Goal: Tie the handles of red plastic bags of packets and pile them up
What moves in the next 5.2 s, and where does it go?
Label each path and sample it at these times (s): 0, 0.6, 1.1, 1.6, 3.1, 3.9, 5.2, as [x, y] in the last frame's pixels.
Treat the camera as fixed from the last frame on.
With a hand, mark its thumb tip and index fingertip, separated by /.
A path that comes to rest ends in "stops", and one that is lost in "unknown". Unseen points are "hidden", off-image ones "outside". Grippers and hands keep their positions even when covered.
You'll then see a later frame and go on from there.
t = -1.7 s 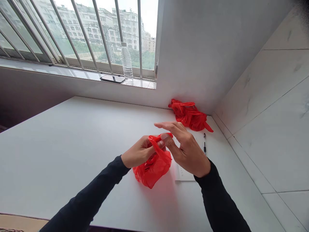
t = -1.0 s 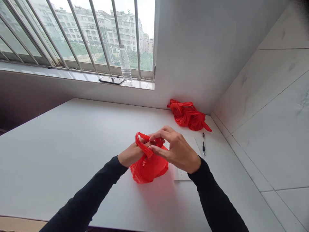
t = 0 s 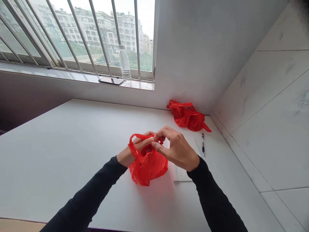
red plastic bag of packets: [148, 166] [147, 167] [148, 162] [148, 161] [155, 159] [155, 157] [135, 173]
left hand: [157, 138]/[159, 142] [156, 140]/[154, 144] [155, 148]/[159, 138] [148, 131]/[151, 142] [150, 142]/[162, 132] [129, 166]/[138, 169] [124, 148]/[131, 154]
right hand: [156, 144]/[155, 143] [147, 160]/[149, 148] [158, 142]/[158, 144] [156, 140]/[155, 136] [165, 132]/[164, 134] [171, 133]/[172, 135] [165, 141]/[166, 138]

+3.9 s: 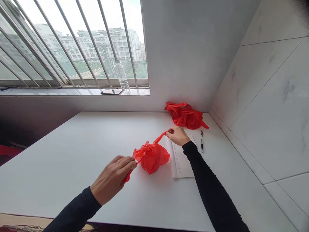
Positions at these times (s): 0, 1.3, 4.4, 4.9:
red plastic bag of packets: [152, 157] [135, 172] outside outside
red plastic bag of packets: [178, 113] [178, 113] [178, 113] [168, 122]
left hand: [128, 166]/[136, 168] [123, 151]/[131, 156] outside unknown
right hand: [166, 133]/[168, 135] [160, 141]/[162, 139] unknown

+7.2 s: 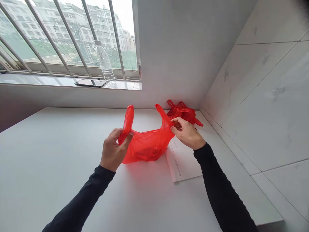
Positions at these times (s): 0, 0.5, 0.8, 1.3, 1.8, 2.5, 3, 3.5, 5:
red plastic bag of packets: [146, 144] [140, 150] [142, 154] [149, 154] [146, 154] [149, 157] [143, 154] [140, 153] [147, 156]
left hand: [133, 134]/[131, 139] [125, 140]/[126, 142] [135, 143]/[136, 146] [147, 151]/[139, 150] [133, 143]/[133, 139] [145, 150]/[143, 148] [141, 141]/[136, 149] [136, 136]/[133, 141] [142, 141]/[138, 149]
right hand: [171, 127]/[170, 124] [155, 141]/[155, 144] [158, 156]/[159, 161] [159, 155]/[161, 158] [158, 148]/[157, 144] [161, 142]/[159, 134] [154, 155]/[152, 157] [150, 162]/[141, 155] [163, 155]/[160, 156]

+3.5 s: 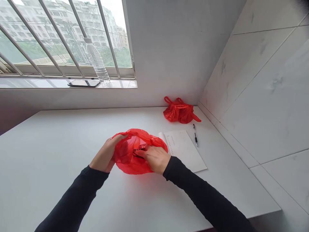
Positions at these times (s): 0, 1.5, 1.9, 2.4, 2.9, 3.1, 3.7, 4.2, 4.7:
red plastic bag of packets: [136, 153] [143, 155] [145, 157] [147, 157] stops
left hand: [129, 135]/[128, 141] [136, 140]/[133, 148] [139, 141]/[138, 148] [141, 144]/[142, 148] [143, 145]/[144, 148] [144, 145]/[145, 149] [144, 148]/[145, 148] [144, 145]/[146, 148] [144, 144]/[144, 149]
right hand: [147, 160]/[137, 154] [160, 153]/[157, 154] [163, 156]/[161, 161] [163, 150]/[158, 149] [163, 148]/[162, 151] [162, 149]/[160, 151] [163, 150]/[161, 153] [163, 150]/[163, 154] [162, 153]/[160, 157]

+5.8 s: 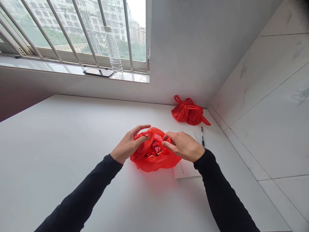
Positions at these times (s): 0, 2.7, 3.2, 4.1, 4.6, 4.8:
red plastic bag of packets: [154, 151] [158, 147] [158, 144] [152, 146] [152, 151] [155, 154]
left hand: [152, 134]/[152, 127] [152, 127]/[150, 139] [149, 124]/[152, 136] [150, 127]/[151, 131] [148, 146]/[151, 141] [141, 143]/[151, 145]

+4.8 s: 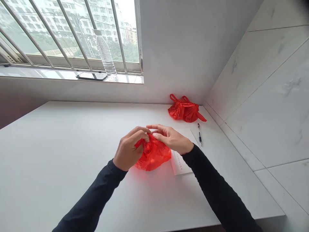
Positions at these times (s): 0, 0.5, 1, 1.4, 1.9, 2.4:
red plastic bag of packets: [153, 154] [152, 148] [156, 140] [158, 136] [147, 138] [151, 142]
left hand: [138, 144]/[148, 146] [141, 128]/[144, 134] [141, 126]/[143, 142] [141, 125]/[138, 126] [149, 138]/[147, 129] unknown
right hand: [153, 134]/[146, 130] [156, 127]/[156, 128] [166, 121]/[166, 121] [172, 118]/[170, 122] [149, 133]/[146, 135] [162, 122]/[156, 128]

